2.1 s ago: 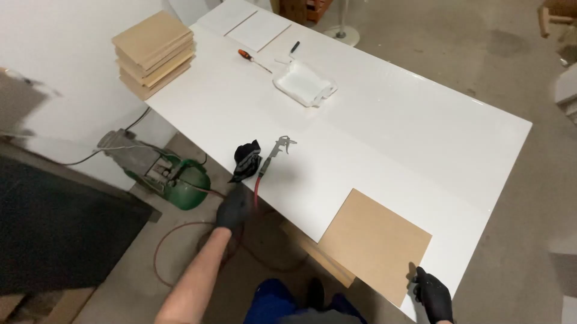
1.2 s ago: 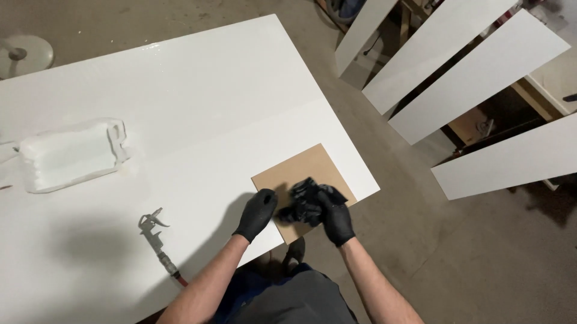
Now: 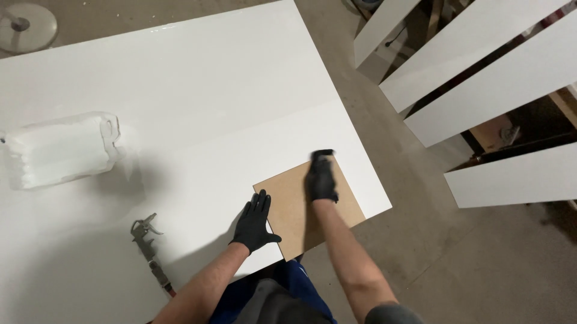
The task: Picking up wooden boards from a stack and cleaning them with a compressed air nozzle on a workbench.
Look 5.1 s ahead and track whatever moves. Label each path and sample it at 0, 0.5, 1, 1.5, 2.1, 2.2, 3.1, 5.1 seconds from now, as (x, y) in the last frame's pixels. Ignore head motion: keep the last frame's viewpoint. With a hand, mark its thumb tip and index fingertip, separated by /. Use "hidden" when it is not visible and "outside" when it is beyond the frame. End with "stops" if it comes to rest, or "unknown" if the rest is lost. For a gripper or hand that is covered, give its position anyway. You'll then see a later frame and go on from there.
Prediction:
black cloth: (322, 160) (307, 214) (330, 188) (276, 177) (281, 228) (304, 226) (266, 191) (247, 264)
square brown wooden board: (307, 205) (308, 204) (304, 204) (308, 208) (310, 202) (308, 202) (310, 203) (320, 198)
left hand: (282, 239)/(269, 196) (283, 239)/(269, 195) (281, 241)/(268, 197) (281, 240)/(258, 194) (280, 235)/(268, 194) (284, 234)/(267, 194) (282, 235)/(261, 194) outside
right hand: (328, 170)/(332, 164) (355, 207)/(340, 197) (344, 186)/(332, 180) (275, 184)/(268, 178) (275, 240)/(274, 224) (316, 211)/(312, 206) (272, 198)/(270, 190) (255, 232)/(257, 273)

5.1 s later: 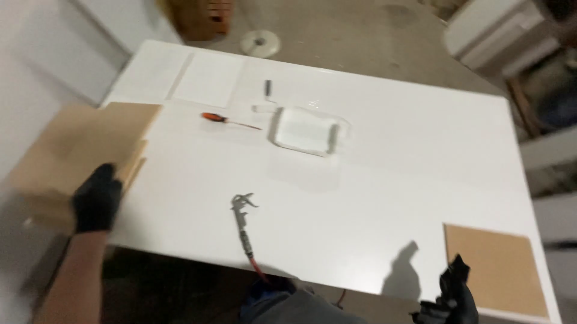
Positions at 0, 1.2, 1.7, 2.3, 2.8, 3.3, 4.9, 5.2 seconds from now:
black cloth: (448, 286) outside (421, 238) (374, 225) (433, 233) (416, 260) (420, 270) (413, 217)
square brown wooden board: (77, 153) (407, 253) stops
left hand: (114, 181)/(113, 166) (370, 281)/(387, 281) (355, 271)/(367, 227) (360, 270)/(369, 227) (359, 272)/(369, 227) (356, 270)/(367, 227) (361, 264)/(362, 223) (360, 262)/(362, 220)
right hand: (454, 266)/(448, 300) outside (417, 241)/(415, 233) (426, 233)/(431, 226) (453, 238)/(443, 226) (411, 258)/(402, 249) (449, 275)/(442, 264) (422, 216)/(408, 204)

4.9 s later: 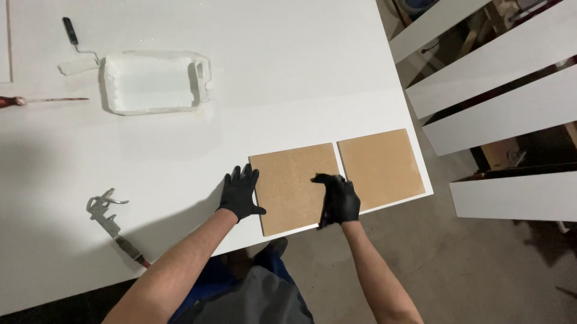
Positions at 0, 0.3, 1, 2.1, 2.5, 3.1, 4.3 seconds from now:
black cloth: (326, 189) (301, 148) (340, 204) (247, 243) (234, 241) (255, 276) (217, 194)
square brown wooden board: (297, 188) (298, 189) (297, 191) (286, 193) stops
square brown wooden board: hidden hidden hidden outside outside (26, 214) (191, 213)
metal air nozzle gun with red hose: (106, 216) (106, 216) (106, 216) outside outside stops
left hand: (266, 213)/(256, 173) (265, 211)/(255, 169) (267, 214)/(254, 173) (10, 257)/outside outside (9, 280)/(33, 258) (163, 247)/(150, 197)
right hand: (349, 184)/(343, 177) (309, 144)/(294, 137) (354, 199)/(349, 191) (248, 232)/(251, 228) (237, 230)/(233, 234) (260, 255)/(255, 263) (210, 199)/(216, 195)

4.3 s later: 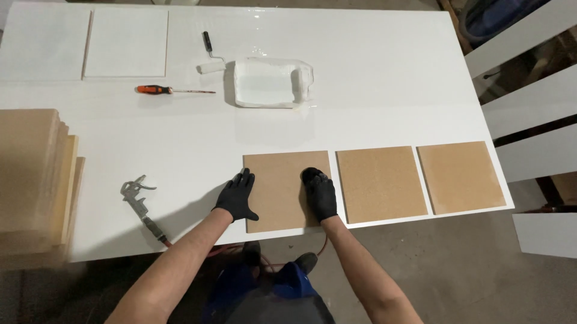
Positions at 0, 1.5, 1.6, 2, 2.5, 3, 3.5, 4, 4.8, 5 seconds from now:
black cloth: (311, 177) (270, 212) (274, 212) (258, 195) (248, 156) (296, 193) (243, 225) (294, 154) (287, 207) (329, 220)
square brown wooden board: (288, 191) (286, 186) (285, 188) (287, 188) (284, 183) (282, 184) (282, 189) (281, 190) (283, 191) (268, 189)
left hand: (258, 220)/(252, 175) (260, 219)/(251, 176) (260, 219)/(251, 176) (257, 221)/(252, 176) (256, 220)/(246, 173) (256, 220)/(246, 176) (250, 198)/(247, 177) (253, 217)/(244, 176) (253, 216)/(246, 178) (234, 213)/(232, 172)
right hand: (306, 181)/(308, 179) (288, 217)/(285, 208) (276, 201)/(280, 203) (260, 196)/(264, 184) (240, 164)/(248, 155) (291, 194)/(287, 189) (251, 220)/(254, 216) (294, 163)/(296, 154) (287, 214)/(285, 205) (326, 223)/(327, 222)

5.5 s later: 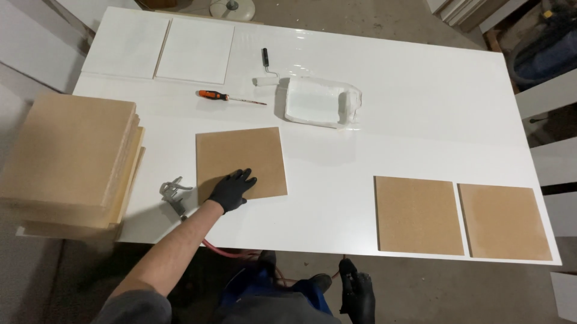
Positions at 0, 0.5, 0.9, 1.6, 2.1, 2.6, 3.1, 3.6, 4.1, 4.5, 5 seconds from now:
black cloth: (347, 274) (340, 261) (336, 258) (340, 260) (344, 261) (340, 262) (374, 282) (385, 294) (358, 235) (348, 213) (344, 203)
square brown wooden board: (68, 148) (68, 148) (74, 145) (68, 148) (55, 157) (51, 156) (301, 193) (326, 213) (324, 213) (329, 211) (329, 208)
left hand: (243, 199)/(256, 179) (235, 191)/(244, 171) (127, 169)/(93, 152) (122, 167)/(100, 154) (77, 197)/(40, 186) (30, 224)/(6, 200) (257, 218)/(258, 214) (292, 227)/(292, 226) (293, 220)/(289, 194) (290, 233)/(296, 186) (292, 232)/(296, 186)
right hand: (337, 300)/(345, 266) (338, 270)/(337, 250) (339, 259)/(338, 247) (342, 262)/(341, 252) (346, 261)/(346, 263) (338, 269)/(342, 256) (376, 286)/(379, 282) (389, 296)/(388, 292) (369, 228)/(357, 220) (338, 222)/(344, 209) (340, 204)/(336, 196)

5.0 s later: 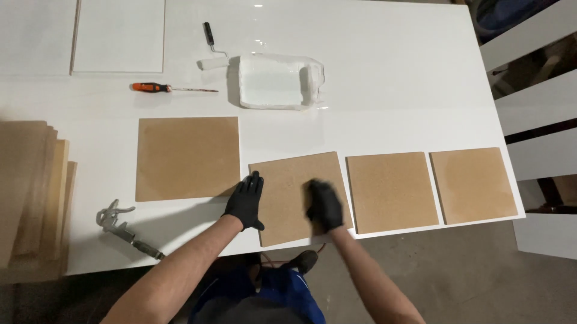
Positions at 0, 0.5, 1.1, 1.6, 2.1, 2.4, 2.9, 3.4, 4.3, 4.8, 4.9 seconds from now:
black cloth: (315, 193) (297, 169) (289, 223) (273, 220) (306, 172) (274, 167) (273, 192) (265, 220) (338, 176) (266, 213) (278, 232)
left hand: (264, 229)/(262, 179) (266, 230)/(264, 180) (265, 232)/(262, 179) (261, 226)/(262, 181) (264, 232)/(263, 181) (266, 231)/(263, 180) (262, 232)/(260, 179) (256, 213)/(262, 180) (265, 231)/(262, 184) stops
right hand: (310, 194)/(306, 186) (298, 173)/(298, 160) (291, 224)/(294, 212) (274, 226)/(276, 205) (295, 187)/(299, 167) (271, 177)/(274, 162) (270, 203)/(271, 181) (259, 224)/(260, 206) (328, 180)/(332, 169) (264, 219)/(264, 202) (279, 228)/(276, 217)

